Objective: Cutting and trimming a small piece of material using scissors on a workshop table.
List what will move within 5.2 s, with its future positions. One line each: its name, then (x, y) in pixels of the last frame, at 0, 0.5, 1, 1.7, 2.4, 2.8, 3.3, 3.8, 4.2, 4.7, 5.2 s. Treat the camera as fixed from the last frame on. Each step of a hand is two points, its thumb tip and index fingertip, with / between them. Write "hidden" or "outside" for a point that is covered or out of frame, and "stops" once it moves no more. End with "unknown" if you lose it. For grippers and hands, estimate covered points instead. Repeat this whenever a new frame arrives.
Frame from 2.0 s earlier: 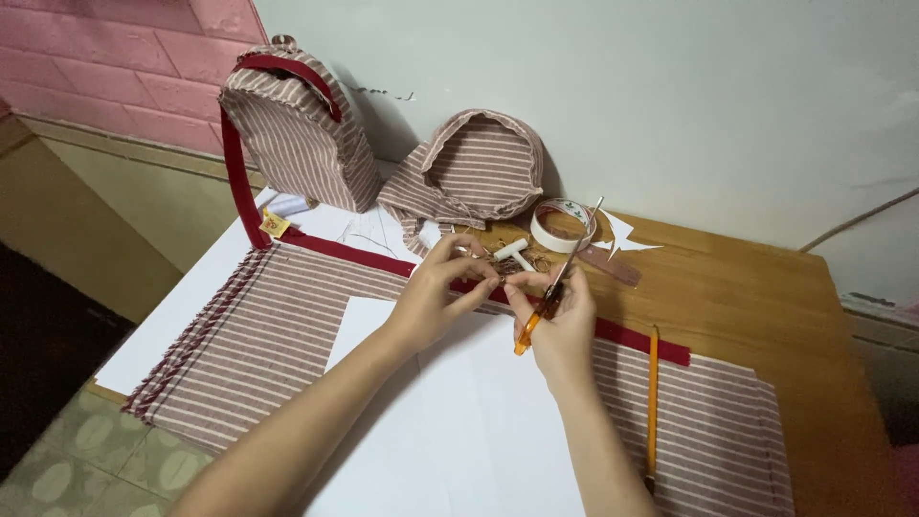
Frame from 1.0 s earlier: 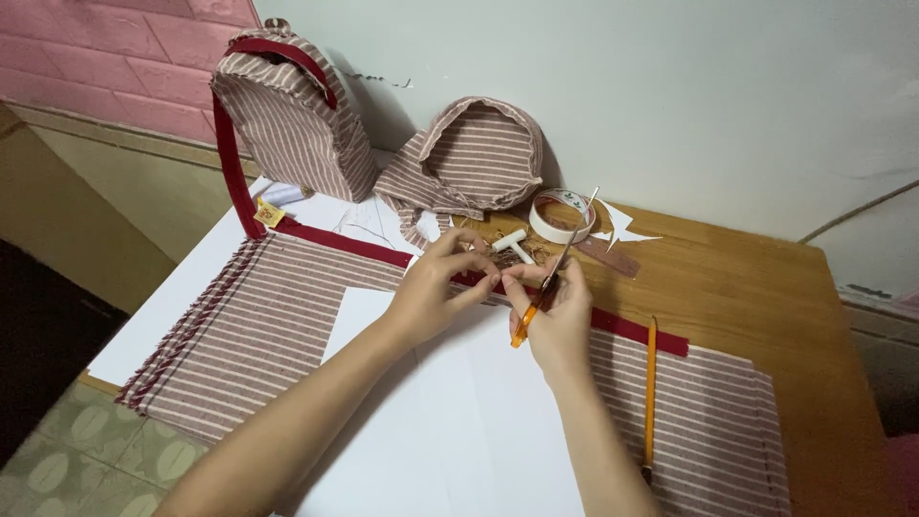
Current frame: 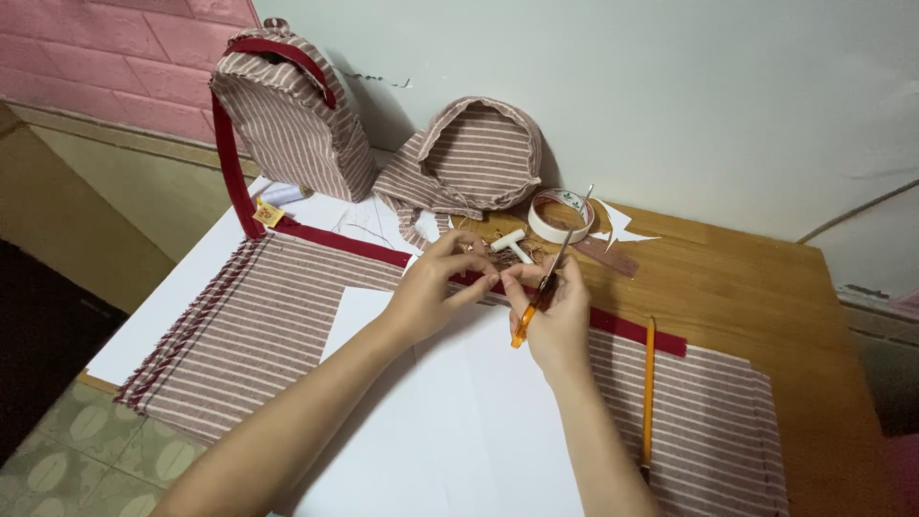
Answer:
right hand: (507, 277)/(539, 272) (506, 277)/(540, 271) (508, 276)/(541, 272) (508, 278)/(539, 273) (508, 275)/(541, 273) (508, 278)/(541, 273) (510, 273)/(543, 271) (516, 278)/(549, 271) (517, 276)/(550, 269) (528, 270)/(558, 267) (527, 268)/(561, 269)

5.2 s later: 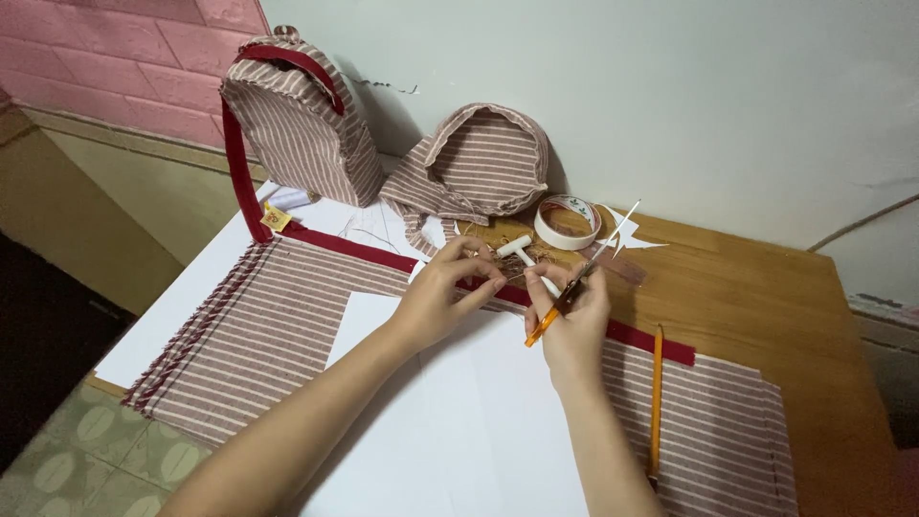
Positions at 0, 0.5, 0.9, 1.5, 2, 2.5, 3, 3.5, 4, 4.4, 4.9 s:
orange-handled scissors: (572, 287) (563, 287) stops
right hand: (533, 274)/(567, 276) (520, 280)/(555, 277) stops

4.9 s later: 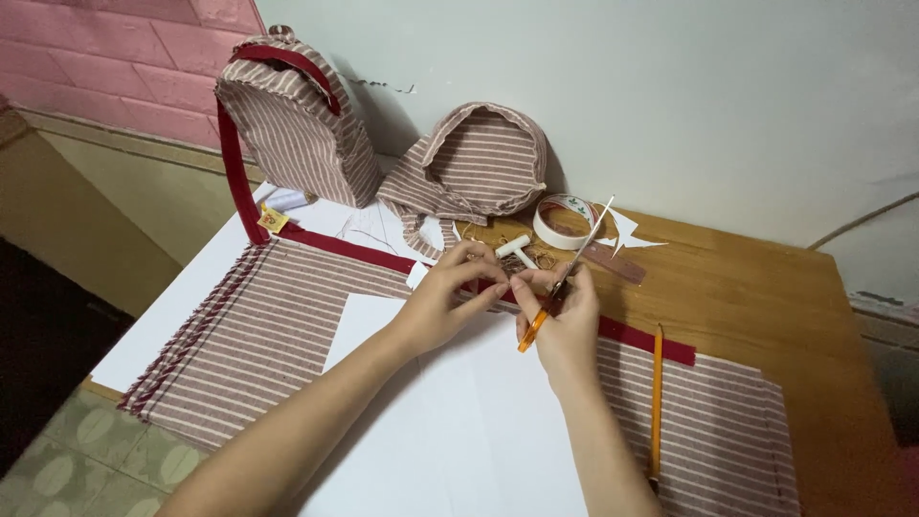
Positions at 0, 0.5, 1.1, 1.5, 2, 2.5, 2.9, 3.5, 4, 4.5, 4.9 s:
orange-handled scissors: (557, 287) (556, 288) (554, 292) (559, 292) (566, 287) (563, 286) (563, 286) (554, 289) (549, 285) (544, 287) (512, 297)
small fabric scrap: (510, 281) (507, 283) (504, 281) (507, 279) (492, 260) (512, 277) (496, 260) (498, 269) (489, 258) (501, 280) (479, 248)
left hand: (503, 292)/(508, 284) (502, 292)/(505, 286) (498, 287)/(502, 280) (498, 285)/(500, 279) (487, 268)/(488, 266) (505, 288)/(504, 275) (489, 271)/(490, 265) (493, 274)/(494, 269) (488, 269)/(491, 263) (500, 283)/(504, 274) (479, 250)/(482, 245)
right hand: (516, 280)/(552, 278) (514, 283)/(549, 279) (511, 286)/(546, 279) (517, 283)/(551, 281) (527, 276)/(565, 277) (524, 274)/(559, 275) (523, 278)/(557, 276) (514, 283)/(548, 278) (513, 285)/(536, 286) (508, 286)/(532, 284) (493, 294)/(482, 305)

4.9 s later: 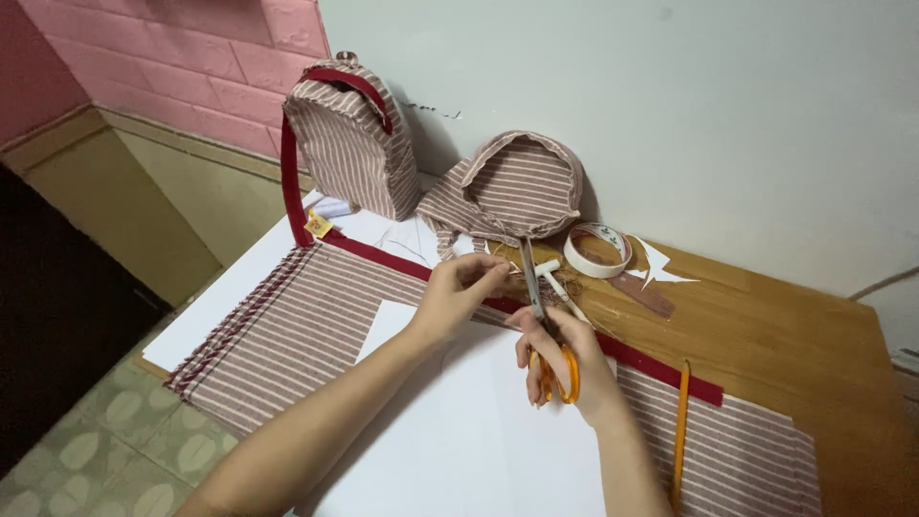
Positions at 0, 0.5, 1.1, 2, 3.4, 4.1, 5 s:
orange-handled scissors: (541, 317) (535, 323) (530, 332) (549, 321) (571, 316) (578, 308) (524, 326)
small fabric scrap: (513, 267) (504, 265) (493, 268) (497, 266) (526, 314) (521, 283) (492, 259)
left hand: (513, 270)/(516, 265) (508, 267)/(511, 264) (492, 271)/(500, 272) (493, 274)/(500, 276) (524, 321)/(525, 327) (519, 290)/(525, 290) (497, 259)/(501, 264)
right hand: (524, 312)/(511, 323) (511, 326)/(506, 328) (504, 347)/(501, 329) (518, 329)/(525, 313) (535, 316)/(561, 312) (539, 304)/(552, 303) (498, 328)/(498, 340)

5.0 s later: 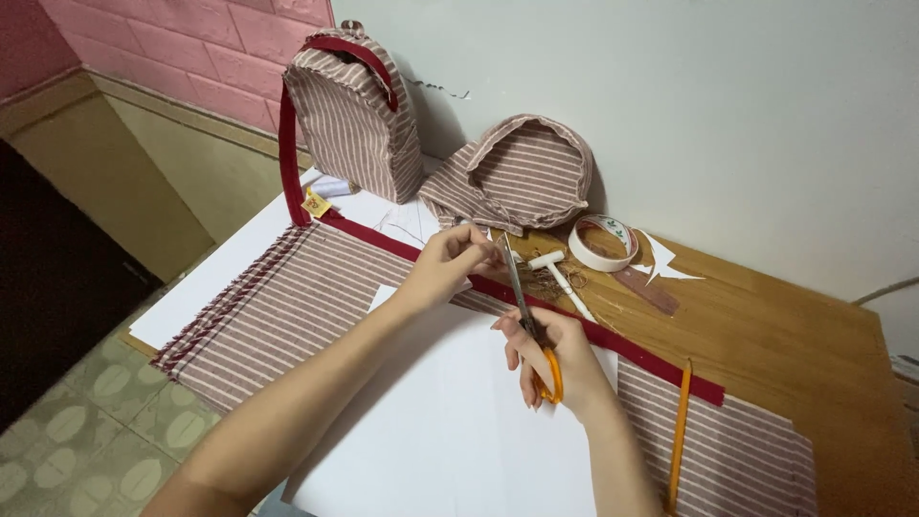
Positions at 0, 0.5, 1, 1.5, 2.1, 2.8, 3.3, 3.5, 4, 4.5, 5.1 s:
left hand: (501, 248)/(505, 253) (498, 248)/(499, 255) (495, 248)/(495, 255) (489, 244)/(487, 256) stops

